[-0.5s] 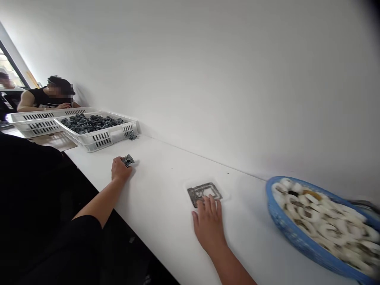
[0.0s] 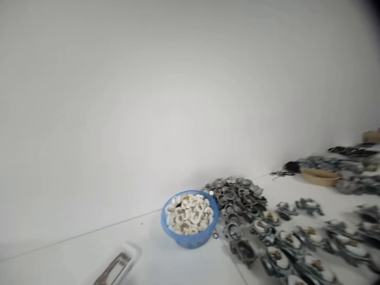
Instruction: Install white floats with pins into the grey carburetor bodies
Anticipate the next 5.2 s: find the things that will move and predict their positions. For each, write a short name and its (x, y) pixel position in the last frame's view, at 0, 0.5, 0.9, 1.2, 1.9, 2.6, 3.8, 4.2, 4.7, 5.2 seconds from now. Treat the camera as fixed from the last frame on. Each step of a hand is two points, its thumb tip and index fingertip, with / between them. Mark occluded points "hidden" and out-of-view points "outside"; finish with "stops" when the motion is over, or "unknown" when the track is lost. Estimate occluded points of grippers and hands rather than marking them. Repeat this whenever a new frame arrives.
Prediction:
grey carburetor body: outside (156, 275) (154, 276) (151, 279) (153, 276) (155, 278) (159, 264) (161, 268) (160, 270) (156, 276)
white plastic float: hidden hidden hidden hidden hidden hidden (192, 222) (173, 229) (159, 248) (158, 254)

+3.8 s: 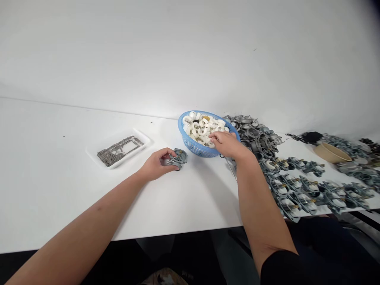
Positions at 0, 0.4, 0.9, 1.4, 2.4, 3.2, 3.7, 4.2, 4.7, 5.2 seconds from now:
grey carburetor body: (176, 158) (177, 160) (179, 162) (178, 165) (178, 165) (176, 162) (175, 162) (174, 159) (172, 156) (172, 156)
white plastic float: (211, 140) (206, 138) (185, 148) (184, 151) (180, 152) (180, 151) (177, 156) (174, 154) (173, 151) (173, 151)
left hand: (179, 169)/(175, 158) (180, 171)/(175, 159) (179, 162)/(174, 144) (181, 159)/(176, 152) (181, 160)/(175, 151) (181, 172)/(177, 148) (183, 172)/(176, 153) (181, 170)/(174, 149) (178, 167)/(170, 146) (176, 165)/(173, 148)
right hand: (213, 138)/(210, 139) (209, 139)/(203, 135) (194, 147)/(189, 146) (192, 154)/(191, 151) (183, 157)/(176, 144) (187, 156)/(179, 145) (187, 160)/(176, 150) (186, 159)/(178, 150) (180, 164)/(183, 146) (177, 164)/(180, 148)

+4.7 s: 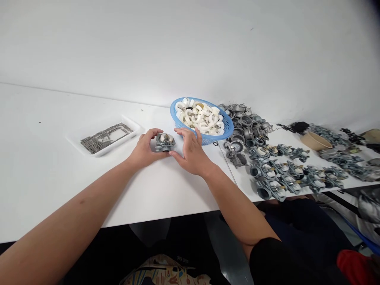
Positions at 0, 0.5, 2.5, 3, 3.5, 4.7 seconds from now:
grey carburetor body: (164, 143) (165, 143) hidden hidden (150, 144) (168, 148)
right hand: (172, 151)/(175, 132) (170, 151)/(173, 134) (121, 135)/(123, 132) (126, 134)/(123, 130) (105, 117)/(113, 122) (184, 157)/(179, 156)

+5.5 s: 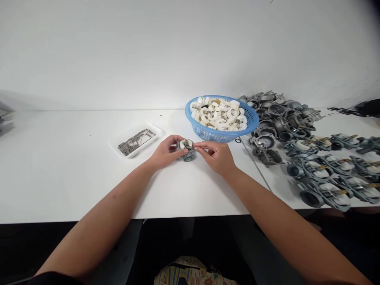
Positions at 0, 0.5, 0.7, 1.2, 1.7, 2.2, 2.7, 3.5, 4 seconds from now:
thin metal pin: (194, 147) (194, 149) (193, 149) (192, 150) (193, 151) (192, 152) stops
right hand: (197, 148)/(194, 146) (197, 150)/(193, 150) (196, 150)/(193, 150) (195, 152)/(193, 153) (196, 153)/(196, 147) (195, 154)/(197, 152) (196, 154)/(201, 156) (192, 155)/(198, 158) (194, 155)/(197, 155)

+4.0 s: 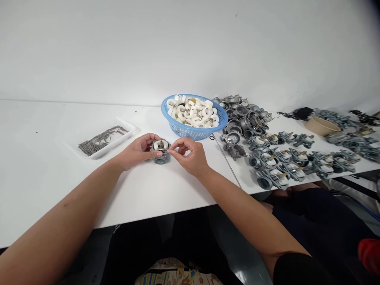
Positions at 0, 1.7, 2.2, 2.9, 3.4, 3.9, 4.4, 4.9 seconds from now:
white plastic float: (160, 145) hidden hidden (160, 148) (162, 146) (163, 147) (169, 149) (170, 148)
right hand: (169, 151)/(172, 151) (170, 148)/(163, 147) (169, 151)/(175, 146) (168, 151)/(171, 148) (165, 162)/(172, 144) (161, 169)/(166, 138) (160, 169)/(169, 145) (161, 166)/(171, 145)

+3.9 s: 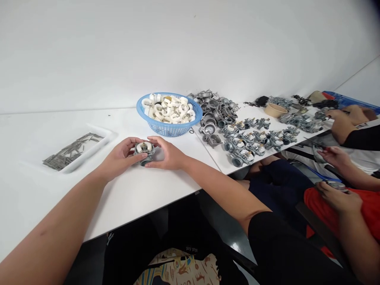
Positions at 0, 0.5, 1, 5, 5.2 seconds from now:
grey carburetor body: (145, 152) (149, 152) (149, 151) (222, 177) (217, 168)
white plastic float: (144, 146) (152, 148) (152, 146) (225, 173) (220, 165)
left hand: (148, 154)/(145, 144) (154, 156)/(147, 143) (152, 153)/(143, 150) (186, 184)/(185, 158) (209, 180)/(213, 153)
right hand: (146, 168)/(146, 138) (145, 167)/(151, 144) (146, 165)/(153, 144) (214, 191)/(230, 167) (208, 177)/(225, 162)

